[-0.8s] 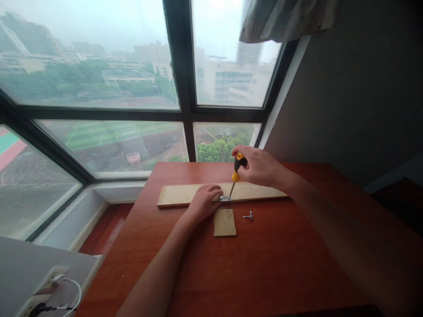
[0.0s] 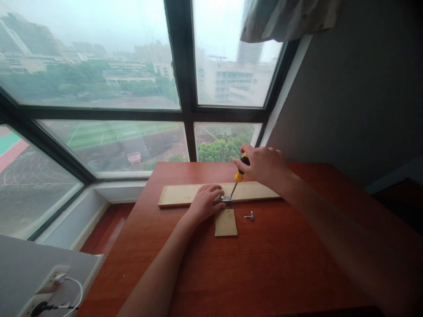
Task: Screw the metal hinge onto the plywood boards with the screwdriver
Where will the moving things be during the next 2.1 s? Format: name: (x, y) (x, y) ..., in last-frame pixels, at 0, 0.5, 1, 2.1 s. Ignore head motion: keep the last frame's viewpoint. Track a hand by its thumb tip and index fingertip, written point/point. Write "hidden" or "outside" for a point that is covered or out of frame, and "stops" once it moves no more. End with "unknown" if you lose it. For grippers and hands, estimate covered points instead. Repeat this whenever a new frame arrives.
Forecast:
left hand: (224, 205)/(226, 196) (226, 203)/(226, 195) (229, 198)/(232, 197) (230, 198)/(232, 197)
right hand: (236, 161)/(244, 153) (235, 162)/(241, 156) (233, 161)/(237, 156) (235, 166)/(230, 161)

